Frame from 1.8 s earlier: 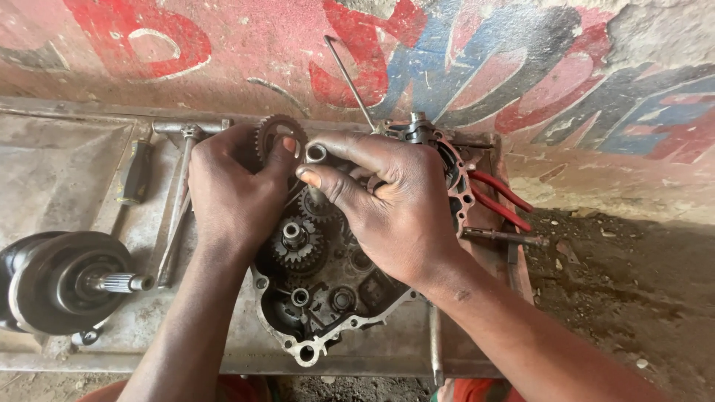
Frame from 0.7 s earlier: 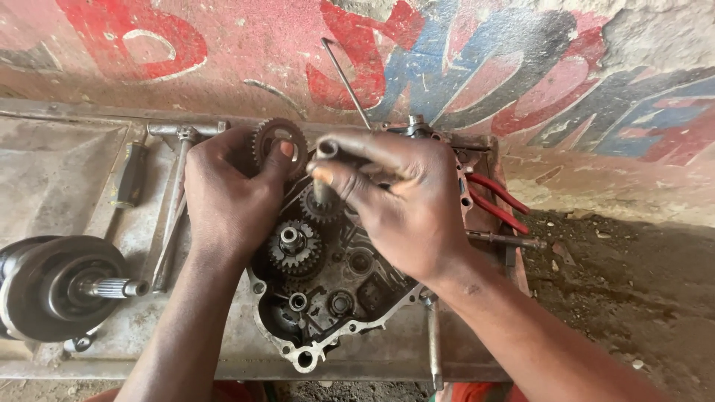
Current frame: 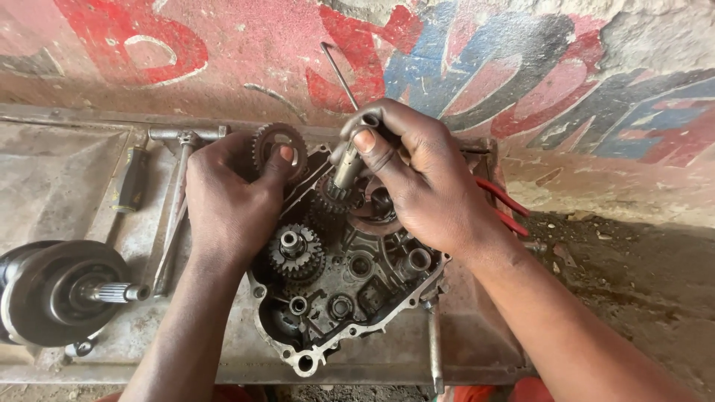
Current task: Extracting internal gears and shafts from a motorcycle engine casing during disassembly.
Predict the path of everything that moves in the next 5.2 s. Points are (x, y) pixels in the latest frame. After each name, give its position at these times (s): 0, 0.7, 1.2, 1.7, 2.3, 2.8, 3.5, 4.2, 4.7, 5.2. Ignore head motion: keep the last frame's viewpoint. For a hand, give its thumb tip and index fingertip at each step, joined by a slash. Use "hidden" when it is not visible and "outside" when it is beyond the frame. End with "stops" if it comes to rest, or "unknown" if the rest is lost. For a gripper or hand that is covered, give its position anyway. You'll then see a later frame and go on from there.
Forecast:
large flat slotted gear: (278, 152) (280, 152) (281, 151) (280, 152) (282, 151) (282, 152) (282, 152) (272, 114) (301, 119) (307, 124)
transmission shaft with stacked gears: (335, 194) (342, 191) (360, 193) (352, 207) (354, 209) (354, 225) (362, 241) (356, 201) (366, 201) (374, 206)
thick toothed gear: hidden hidden hidden hidden hidden hidden hidden (317, 164) (327, 168) (340, 182)
left hand: (286, 150)/(284, 144) (288, 148)/(285, 146) (287, 147)/(281, 164) (288, 148)/(283, 159) (288, 147)/(284, 161) (289, 149)/(286, 154) (286, 149)/(284, 159) (290, 124)/(280, 112) (322, 131)/(309, 125) (324, 135)/(307, 142)
right hand: (354, 133)/(342, 146) (362, 129)/(361, 150) (425, 143)/(417, 144) (433, 178)/(424, 170) (434, 185)/(422, 185) (384, 200)/(387, 213) (381, 258)/(378, 239) (384, 252)/(387, 181) (379, 247)/(387, 189) (383, 250)/(383, 181)

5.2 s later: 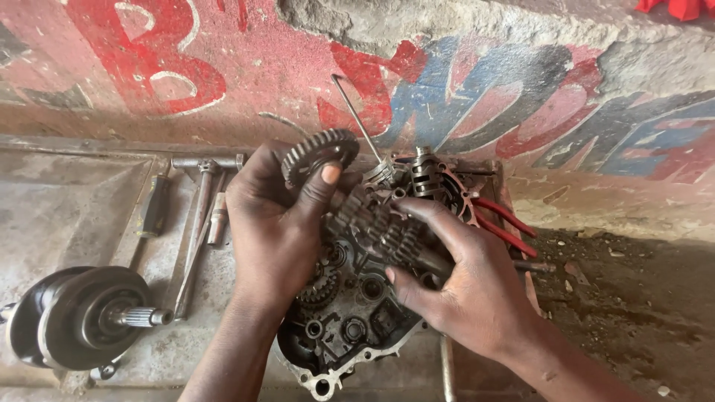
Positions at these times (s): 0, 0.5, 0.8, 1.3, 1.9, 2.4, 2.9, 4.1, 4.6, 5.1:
large flat slotted gear: (321, 159) (299, 152) (316, 167) (307, 161) (346, 188) (350, 196) (361, 210) (382, 299) stops
transmission shaft with stacked gears: (383, 231) (395, 225) (431, 193) (450, 186) (417, 176) (444, 172) (449, 165) (438, 172) (392, 201) (383, 206)
thick toothed gear: (351, 209) (369, 204) (409, 164) (456, 139) (423, 130) (454, 131) (462, 123) (446, 132) (389, 176) (384, 187)
left hand: (336, 167)/(321, 174) (309, 157)/(301, 160) (329, 171)/(323, 171) (315, 165)/(307, 157) (364, 195)/(365, 168) (365, 203)/(350, 180) (377, 222)/(367, 180) (381, 219)/(399, 211) (413, 219)/(412, 170) (407, 230)/(402, 196)
right hand: (392, 273)/(391, 207) (400, 266)/(396, 225) (426, 237)/(431, 204) (427, 228)/(442, 173) (396, 208)/(412, 161) (419, 205)/(433, 142) (425, 192)/(438, 135) (413, 201)/(430, 136) (371, 241)/(388, 161) (390, 238)/(394, 180)

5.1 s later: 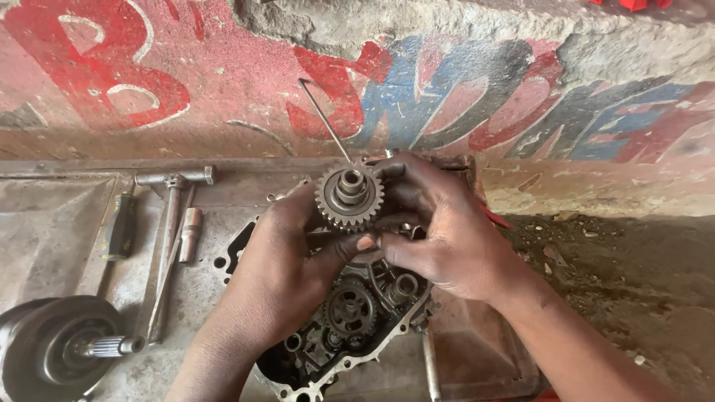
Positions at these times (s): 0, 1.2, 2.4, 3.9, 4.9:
thick toothed gear: (350, 195) (364, 216) (367, 193) (363, 194) (364, 200)
left hand: (375, 238)/(369, 203) (370, 252)/(361, 197) (355, 240)/(359, 176) (365, 230)/(363, 200) (381, 238)/(367, 168)
right hand: (360, 246)/(360, 187) (378, 221)/(363, 198) (362, 227)/(371, 175) (375, 202)/(370, 172) (378, 211)/(369, 182)

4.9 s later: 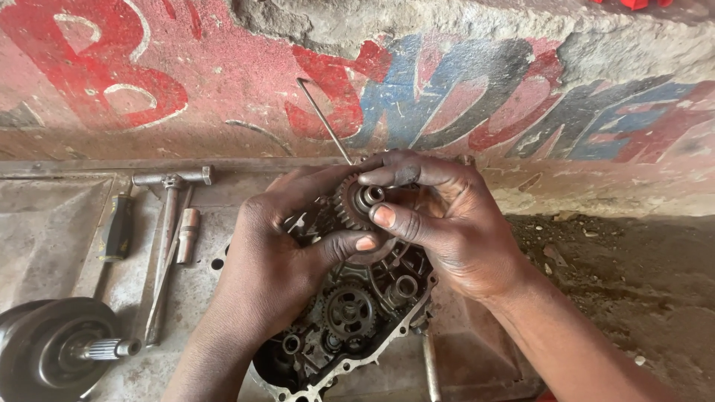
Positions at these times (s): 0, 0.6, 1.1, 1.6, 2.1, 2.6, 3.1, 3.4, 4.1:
transmission shaft with stacked gears: (345, 217) (352, 218) (355, 218) stops
left hand: (381, 241)/(367, 169) (362, 200)/(371, 182) (364, 196)/(372, 182) (372, 197)/(368, 180) (365, 188)/(365, 177) (372, 194)/(371, 180) (363, 186)/(360, 176) (359, 184)/(355, 175) (347, 190)/(356, 175)
right hand: (377, 213)/(368, 183) (382, 211)/(362, 178) (388, 201)/(361, 173) (394, 199)/(370, 170) (390, 198)/(359, 165) (390, 199)/(364, 172) (390, 198)/(354, 170) (385, 199)/(359, 165) (377, 201)/(360, 189)

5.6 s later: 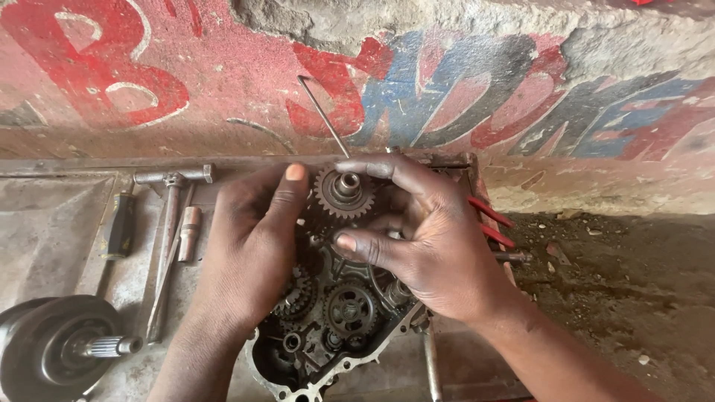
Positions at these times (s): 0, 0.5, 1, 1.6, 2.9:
transmission shaft with stacked gears: (335, 212) (344, 219) (356, 207) (333, 209) (307, 209)
thick toothed gear: (345, 191) (374, 197) (417, 162) (402, 216) (404, 220)
left hand: (301, 164)/(314, 213) (353, 240)/(374, 193) (350, 236)/(390, 155) (322, 242)/(349, 175) (314, 239)/(323, 184)
right hand: (336, 243)/(338, 171) (342, 231)/(353, 174) (439, 161)/(405, 158) (361, 212)/(353, 188) (390, 174)/(366, 190)

